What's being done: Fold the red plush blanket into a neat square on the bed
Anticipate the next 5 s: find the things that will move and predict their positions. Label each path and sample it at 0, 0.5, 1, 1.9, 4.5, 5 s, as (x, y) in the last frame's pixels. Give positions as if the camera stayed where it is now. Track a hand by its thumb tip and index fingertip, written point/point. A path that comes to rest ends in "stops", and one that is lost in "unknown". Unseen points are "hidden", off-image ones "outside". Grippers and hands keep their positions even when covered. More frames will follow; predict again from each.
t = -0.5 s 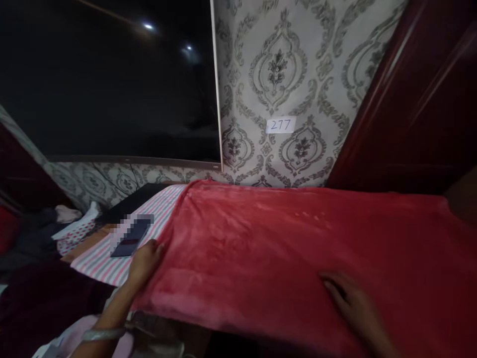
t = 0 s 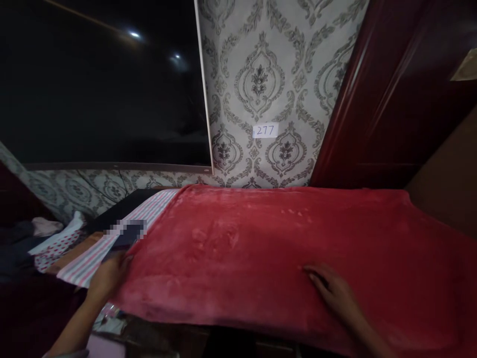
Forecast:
red plush blanket: (276, 254) (270, 252) (271, 251) (279, 254) (297, 228) (293, 228)
right hand: (311, 272)/(302, 269) (318, 282)/(310, 277) (317, 282)/(309, 277) (346, 289)/(336, 276) outside outside/(458, 332)

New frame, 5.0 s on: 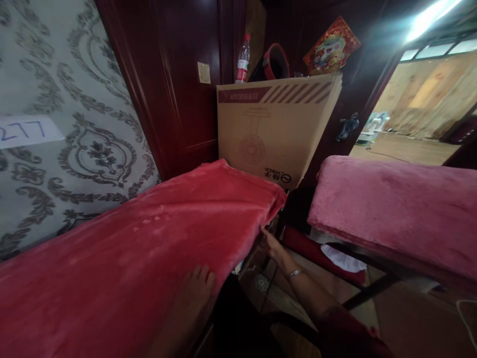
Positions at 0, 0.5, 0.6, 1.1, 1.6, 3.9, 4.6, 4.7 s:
red plush blanket: (153, 254) (156, 255) (155, 254) (159, 242) (169, 229) (172, 232) (165, 232) (165, 233)
left hand: (212, 292)/(215, 285) (218, 289)/(213, 297) (218, 288)/(214, 295) (197, 261)/(198, 243) (194, 227)/(194, 215) (200, 235)/(205, 226) stops
right hand: (260, 225)/(256, 231) (269, 230)/(269, 232) (271, 229)/(271, 229) (236, 207)/(235, 206) (236, 182)/(237, 175) (205, 175)/(205, 170) (215, 173)/(216, 171) (215, 173)/(216, 171)

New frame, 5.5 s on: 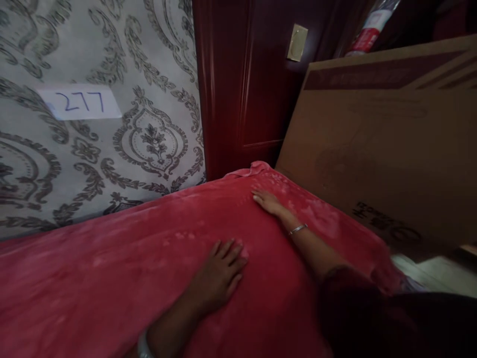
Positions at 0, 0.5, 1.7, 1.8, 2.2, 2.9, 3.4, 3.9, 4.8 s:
red plush blanket: (190, 264) (168, 293) outside outside outside outside (144, 357) (147, 347) (146, 346)
left hand: (239, 275)/(251, 260) outside/(260, 308) outside outside outside unknown
right hand: (252, 199)/(250, 193) (257, 286)/(248, 259) outside outside/(190, 312) unknown

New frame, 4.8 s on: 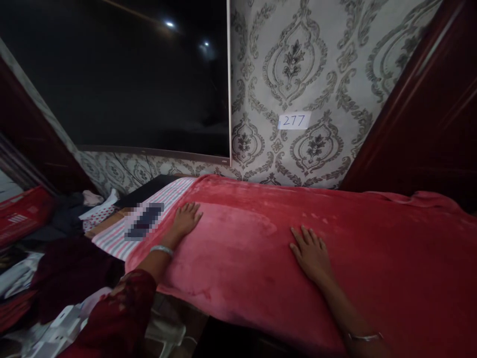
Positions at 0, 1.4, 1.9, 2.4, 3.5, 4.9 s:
red plush blanket: (287, 249) (286, 247) (285, 249) (284, 250) (277, 252) (281, 234)
left hand: (201, 214)/(199, 205) (207, 199)/(202, 194) (237, 243)/(239, 225) (187, 246)/(182, 233) (177, 206)/(173, 200) (201, 183)/(197, 176)

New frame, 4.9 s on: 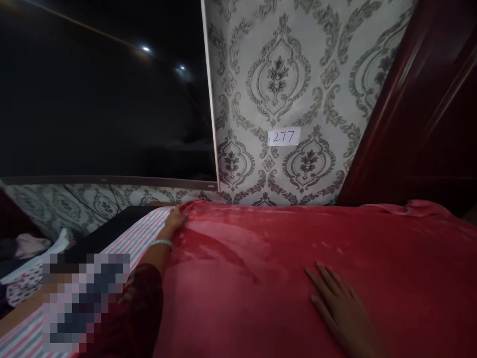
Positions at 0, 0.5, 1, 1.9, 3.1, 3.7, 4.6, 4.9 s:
red plush blanket: (294, 278) (299, 268) (292, 261) (309, 303) (313, 306) (318, 310) stops
left hand: (185, 214)/(179, 206) (192, 202)/(189, 201) (182, 197)/(181, 197) (251, 244)/(253, 232) (243, 254)/(243, 254) (242, 248)/(241, 253) (239, 242)/(241, 246) (240, 244)/(242, 248)

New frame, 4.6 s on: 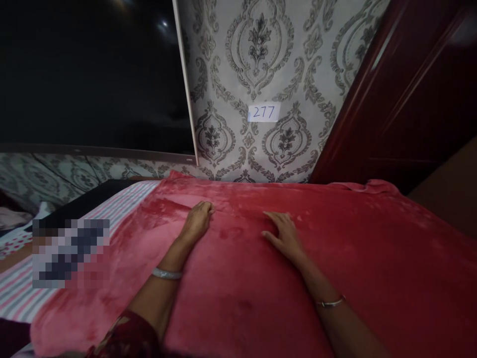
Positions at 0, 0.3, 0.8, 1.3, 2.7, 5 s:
left hand: (210, 211)/(212, 214) (210, 212)/(212, 216) (201, 216)/(199, 218) (197, 226)/(198, 224) (193, 205)/(194, 202) (152, 203)/(147, 193)
right hand: (263, 229)/(262, 218) (265, 226)/(261, 229) (268, 223)/(265, 226) (269, 223)/(266, 227) (272, 224)/(268, 227) (264, 233)/(266, 236)

